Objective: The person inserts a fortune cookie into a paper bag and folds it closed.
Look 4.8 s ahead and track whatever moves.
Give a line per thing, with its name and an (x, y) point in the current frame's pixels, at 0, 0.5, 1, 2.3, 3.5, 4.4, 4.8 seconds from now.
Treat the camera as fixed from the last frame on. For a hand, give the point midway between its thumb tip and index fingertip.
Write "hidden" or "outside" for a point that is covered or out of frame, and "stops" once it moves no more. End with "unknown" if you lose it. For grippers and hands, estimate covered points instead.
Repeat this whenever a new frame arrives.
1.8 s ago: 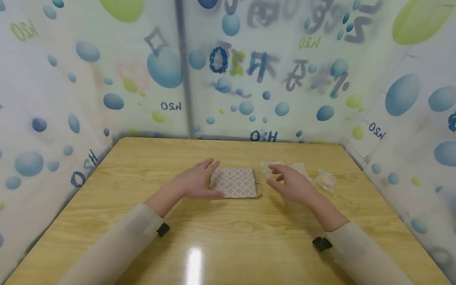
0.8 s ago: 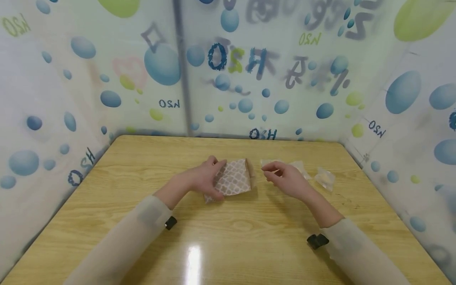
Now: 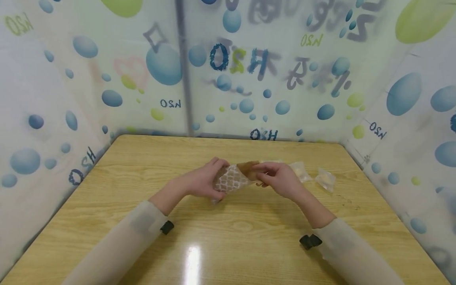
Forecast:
wrapped fortune cookie: (326, 180) (326, 180) (326, 180) (325, 182) (264, 175) (255, 170) (252, 167)
right hand: (251, 172) (252, 170) (267, 172) (318, 177) (261, 169) (253, 167) (260, 164)

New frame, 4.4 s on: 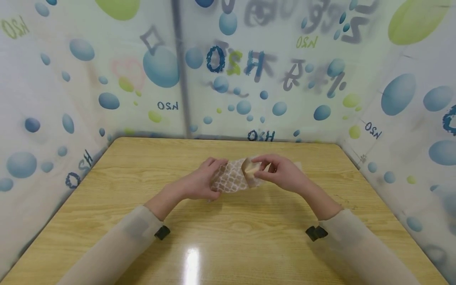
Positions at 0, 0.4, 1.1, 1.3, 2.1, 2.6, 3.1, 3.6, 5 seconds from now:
wrapped fortune cookie: (298, 166) (298, 166) (298, 166) (298, 166) (298, 166) (298, 166) (295, 177) (293, 167) (251, 169)
right hand: (251, 167) (257, 164) (249, 170) (247, 171) (272, 166) (293, 166) (290, 173) (289, 162) (250, 166)

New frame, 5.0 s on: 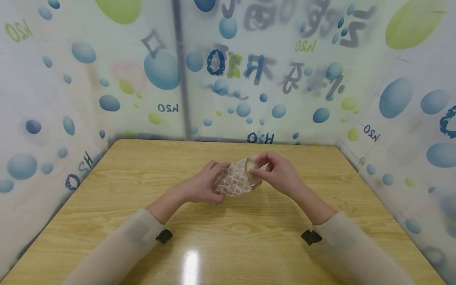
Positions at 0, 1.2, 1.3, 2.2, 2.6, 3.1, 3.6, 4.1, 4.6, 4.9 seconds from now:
wrapped fortune cookie: (270, 171) (270, 171) (270, 171) (270, 171) (270, 171) (270, 171) (270, 170) (274, 175) (278, 182) (279, 188)
right hand: (249, 168) (250, 167) (249, 167) (245, 172) (254, 168) (272, 164) (268, 168) (269, 177) (275, 182) (274, 187)

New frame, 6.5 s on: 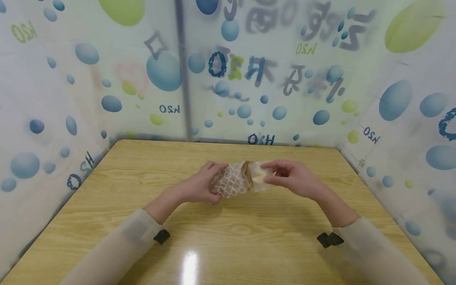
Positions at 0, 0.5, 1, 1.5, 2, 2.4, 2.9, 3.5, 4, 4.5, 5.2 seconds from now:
patterned paper bag: (231, 180) (234, 183) (234, 182) (234, 183) (235, 185) (234, 182) (235, 183) (235, 183) (235, 182) (231, 172) (241, 179)
wrapped fortune cookie: (259, 177) (253, 175) (253, 174) (252, 174) (252, 178) (249, 176) (250, 176) hidden hidden hidden (246, 167)
left hand: (220, 182) (223, 184) (223, 184) (222, 184) (224, 185) (223, 184) (223, 185) (224, 184) (224, 184) (220, 178) (230, 175)
right hand: (260, 174) (254, 175) (252, 173) (252, 171) (246, 176) (252, 172) (247, 175) (245, 177) (244, 176) (250, 164) (246, 172)

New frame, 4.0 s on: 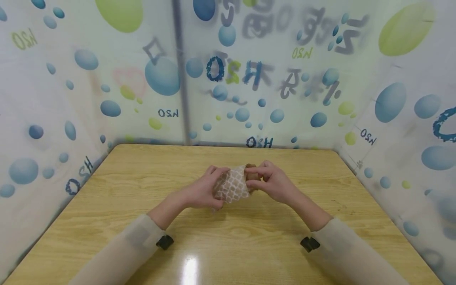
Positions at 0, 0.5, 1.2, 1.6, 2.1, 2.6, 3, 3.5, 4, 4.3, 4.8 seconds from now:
patterned paper bag: (234, 184) (230, 174) (239, 181) (239, 182) (238, 184) (237, 183) (237, 189) (239, 187) (236, 192) stops
left hand: (223, 187) (218, 180) (229, 178) (226, 173) (227, 178) (226, 179) (225, 171) (228, 175) (226, 181) stops
right hand: (243, 178) (249, 167) (245, 174) (246, 170) (244, 180) (247, 168) (243, 178) (246, 179) (243, 181) (244, 183) (250, 183)

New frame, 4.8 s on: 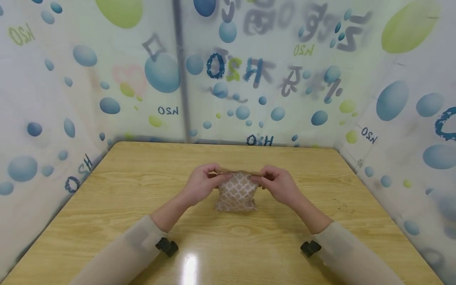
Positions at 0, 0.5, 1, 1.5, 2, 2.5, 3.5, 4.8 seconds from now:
patterned paper bag: (237, 192) (238, 196) (238, 194) (238, 198) stops
right hand: (251, 181) (245, 184) (246, 178) (246, 177) (246, 182) (242, 176) (246, 180) (251, 184)

